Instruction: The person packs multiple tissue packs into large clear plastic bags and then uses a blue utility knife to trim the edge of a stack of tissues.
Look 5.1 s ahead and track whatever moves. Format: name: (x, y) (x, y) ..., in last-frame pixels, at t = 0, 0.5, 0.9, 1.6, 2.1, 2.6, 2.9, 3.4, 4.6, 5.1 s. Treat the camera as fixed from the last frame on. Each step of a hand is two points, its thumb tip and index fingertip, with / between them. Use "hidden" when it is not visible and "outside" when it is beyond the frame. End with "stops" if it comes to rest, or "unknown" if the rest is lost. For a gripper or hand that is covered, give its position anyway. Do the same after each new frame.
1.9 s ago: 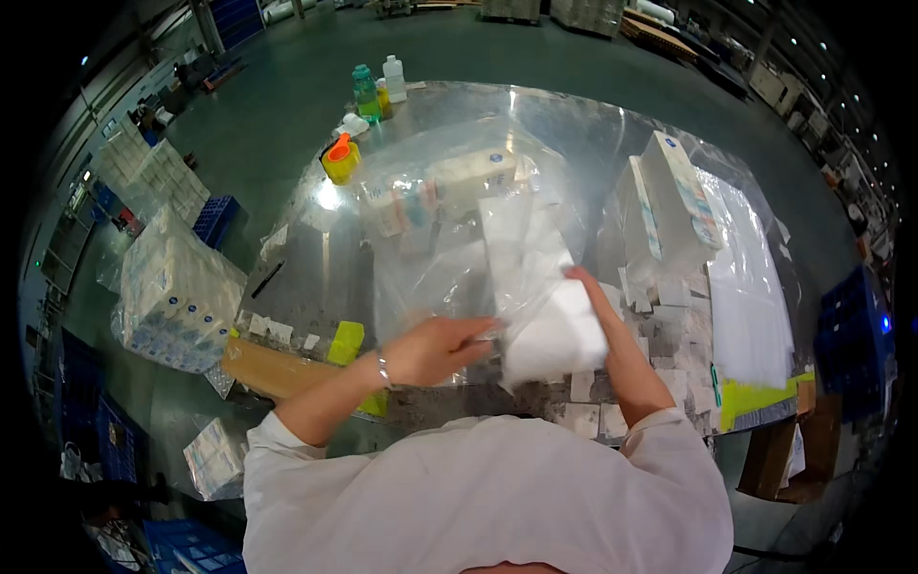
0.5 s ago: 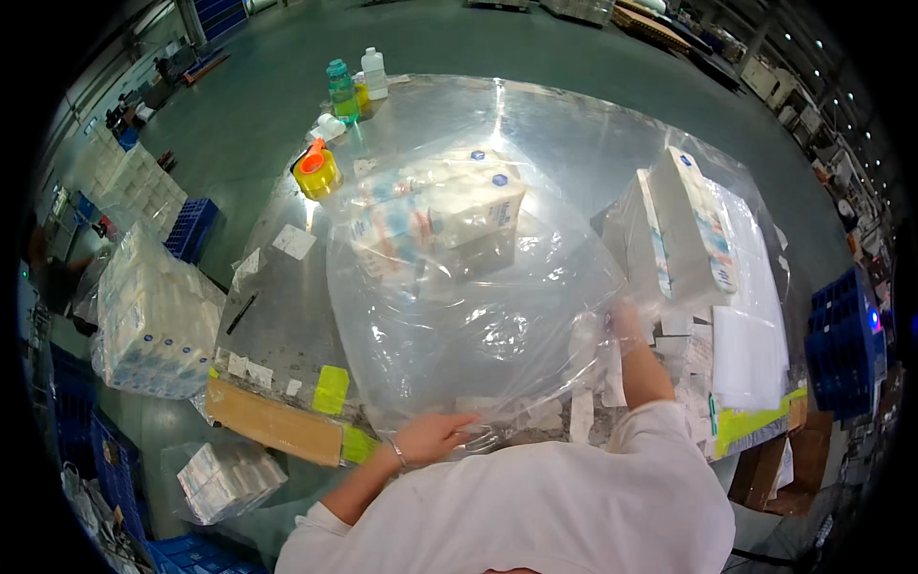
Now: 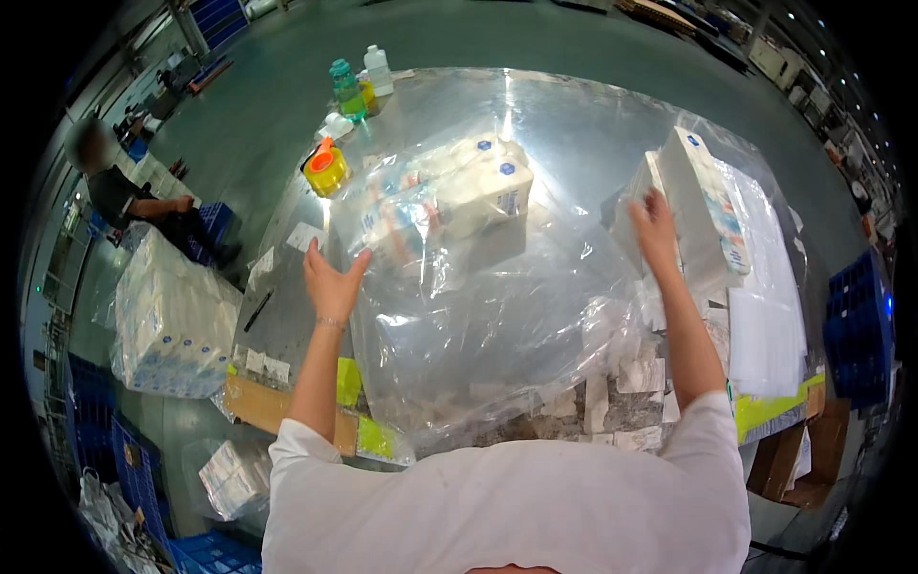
large clear plastic bag: (473, 287) (468, 273) (476, 297) (484, 292) (501, 341) (501, 341) (501, 341) (501, 341) (452, 310) (464, 338)
printed tissue pack: (445, 208) (443, 208) (445, 226) (488, 253) stops
printed tissue pack: (704, 208) (704, 208) (704, 208) (698, 216) (667, 343) (679, 373) (675, 404) (676, 414) (543, 425) (506, 310)
left hand: (362, 255)/(313, 239) (398, 267)/(371, 260) (395, 291)/(375, 276) (485, 398)/(485, 365) (557, 383)/(564, 350) (624, 407)/(631, 378) (649, 371)/(653, 372) (528, 353)/(525, 305) (427, 315)/(445, 286) (477, 424)/(508, 412)
right hand: (632, 204)/(650, 190) (528, 228)/(531, 218) (526, 272)/(531, 264) (706, 245)/(728, 232) (672, 398)/(658, 370) (669, 470)/(684, 400) (713, 399)/(698, 364) (731, 403)/(699, 373) (591, 372)/(552, 336) (554, 277)/(548, 262)

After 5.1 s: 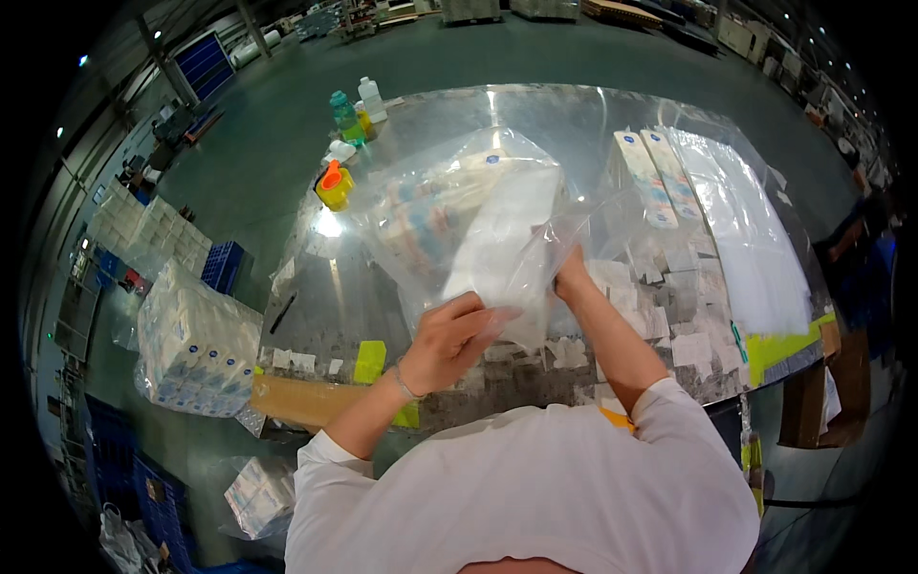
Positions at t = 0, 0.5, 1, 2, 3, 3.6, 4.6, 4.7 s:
large clear plastic bag: (466, 230) (411, 224) (408, 188) (404, 179) (466, 229) (439, 237) stops
printed tissue pack: (505, 251) (415, 189) (410, 174) (399, 146) (407, 140) stops
printed tissue pack: (641, 184) (641, 184) (641, 184) (641, 184) (650, 193) (643, 223) (677, 296) (683, 300)
left hand: (489, 332)/(513, 309) (498, 325)/(519, 309) (484, 310)/(501, 281) (467, 270)/(474, 251) (448, 344)/(446, 326) (511, 338)/(510, 327) (629, 360)/(630, 323) (629, 362)/(630, 326)
right hand: (543, 226)/(538, 220) (399, 197)/(418, 174) (432, 177)/(402, 145) (418, 145)/(400, 122) (650, 231)/(676, 225) (639, 270)/(666, 255) (681, 377)/(689, 331) (689, 378)/(692, 341)

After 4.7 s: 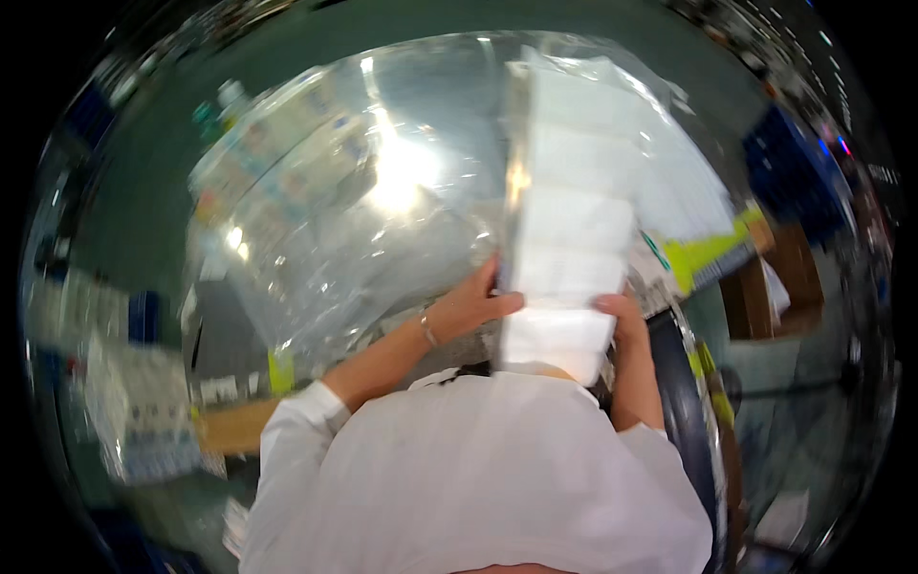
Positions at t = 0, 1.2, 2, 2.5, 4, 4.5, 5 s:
large clear plastic bag: (323, 222) (306, 200) (293, 178) (350, 207) (356, 241) (346, 219) (337, 219)
printed tissue pack: (298, 189) (298, 189) (298, 189) (298, 189) (345, 224) (342, 206) (342, 206)
printed tissue pack: (261, 146) (261, 146) (261, 146) (261, 146) (307, 130) (304, 120) (304, 120)
printed tissue pack: (569, 222) (398, 304) (281, 138) (283, 141) (328, 180) (325, 159) (325, 159)
left hand: (522, 302)/(519, 262) (281, 262)/(277, 260) (301, 245)/(299, 239) (328, 316)/(325, 311) (299, 271)/(302, 266) (294, 286)/(288, 282) (287, 329)/(257, 319)
right hand: (601, 303)/(598, 263) (436, 268)/(420, 284) (272, 149)/(295, 131) (479, 190)/(483, 173) (429, 214)/(436, 214) (456, 190)/(469, 176) (552, 145)/(578, 137)

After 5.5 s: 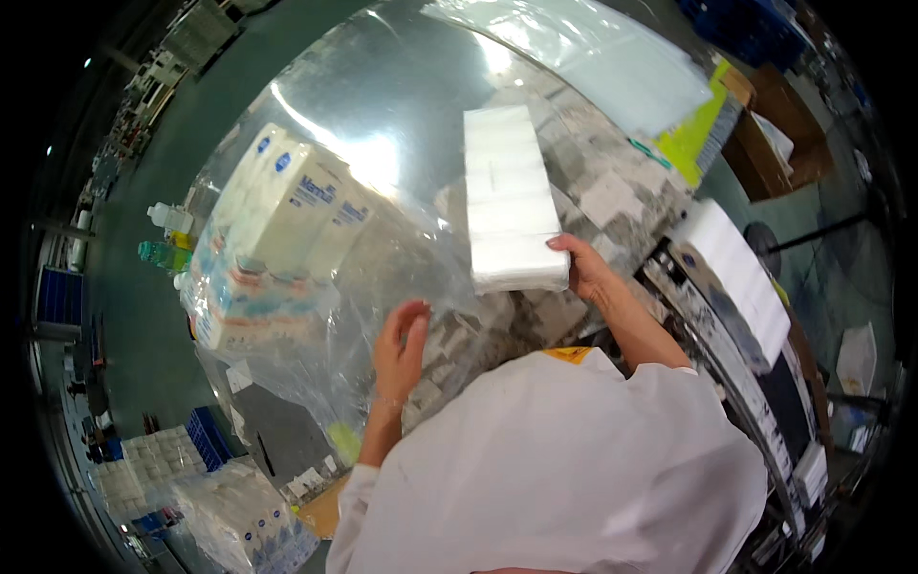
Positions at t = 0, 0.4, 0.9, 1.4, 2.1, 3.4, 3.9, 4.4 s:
large clear plastic bag: (316, 280) (316, 280) (316, 280) (328, 281) (312, 331) (318, 276) stops
printed tissue pack: (512, 201) (520, 260) (604, 191) (524, 320) (451, 309) (330, 280) stops
printed tissue pack: (732, 284) (732, 284) (732, 284) (732, 284) (732, 284) (590, 132) (501, 208) (487, 232)
left hand: (420, 322)/(417, 305) (481, 290)/(494, 273) (544, 315)/(514, 257) (371, 375)/(358, 373) (360, 430)/(359, 420) (433, 345)/(414, 322) (438, 241)/(454, 241) (450, 248)/(474, 247)
right hand: (552, 239)/(534, 238) (585, 351)/(560, 295) (672, 238)/(649, 201) (585, 275)/(564, 292) (456, 275)/(443, 285) (606, 149)/(629, 131) (537, 239)/(534, 242) (505, 224)/(488, 234)

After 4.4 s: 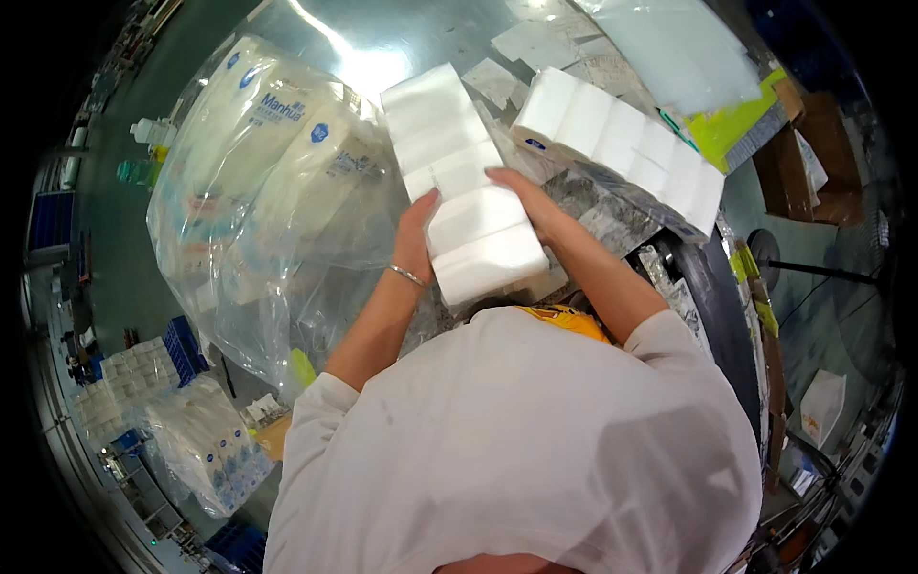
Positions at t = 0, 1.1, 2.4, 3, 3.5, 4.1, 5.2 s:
large clear plastic bag: (273, 208) (270, 222) (235, 254) (318, 223) (307, 221) stops
printed tissue pack: (462, 187) (489, 310) (240, 196) (248, 189) stops
printed tissue pack: (620, 151) (620, 151) (620, 151) (620, 151) (593, 145) (524, 174) hidden
left hand: (426, 189)/(455, 189) (305, 320)/(288, 306) (308, 393)/(302, 389) (344, 334)/(337, 322) (497, 302)/(497, 277) (497, 224)/(512, 215) (355, 357)/(325, 339)
right hand: (494, 171)/(474, 177) (542, 267)/(517, 258) (243, 259)/(207, 220) (617, 225)/(616, 212) (671, 175)/(685, 170) (566, 186)/(559, 176) unknown

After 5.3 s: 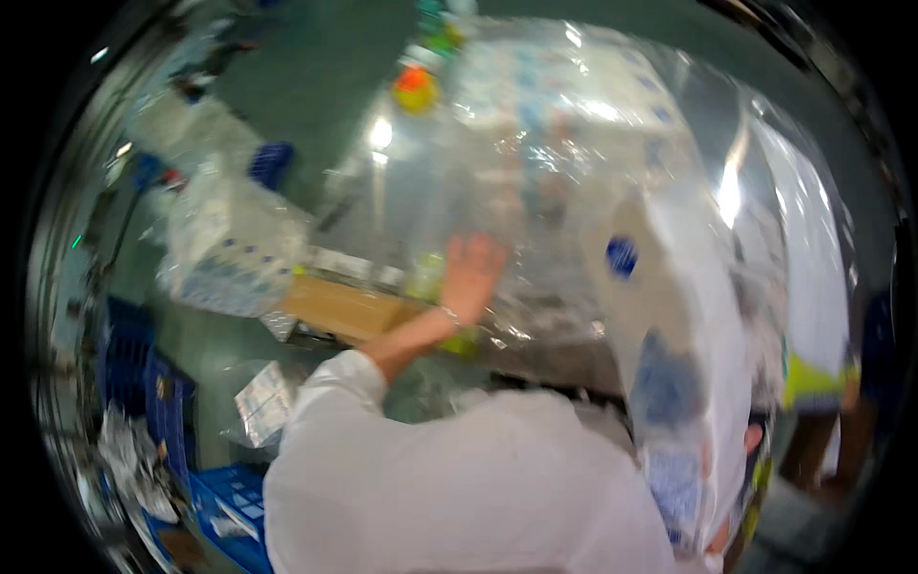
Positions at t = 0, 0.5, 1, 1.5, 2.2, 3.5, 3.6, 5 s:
large clear plastic bag: (559, 165) (572, 161) (571, 187) (571, 192) (575, 205) (570, 172) (569, 174) (572, 159)
printed tissue pack: (552, 60) (552, 60) (552, 60) (552, 60) (552, 60) (574, 55) stops
printed tissue pack: (562, 95) (562, 95) (562, 95) (562, 95) (562, 95) (575, 80) stops
printed tissue pack: (567, 136) (567, 136) (567, 136) (567, 136) (567, 136) (576, 127) (574, 126) (576, 112)
printed tissue pack: hidden hidden (607, 273) (573, 212) (575, 212) (578, 199) (578, 200) (577, 190)
left hand: (494, 283)/(505, 253) (487, 238)/(484, 240) (490, 288)/(489, 283) (494, 301)/(495, 297) (469, 292)/(469, 288) (510, 216)/(489, 219) (508, 210)/(489, 214) (476, 239)/(471, 228)

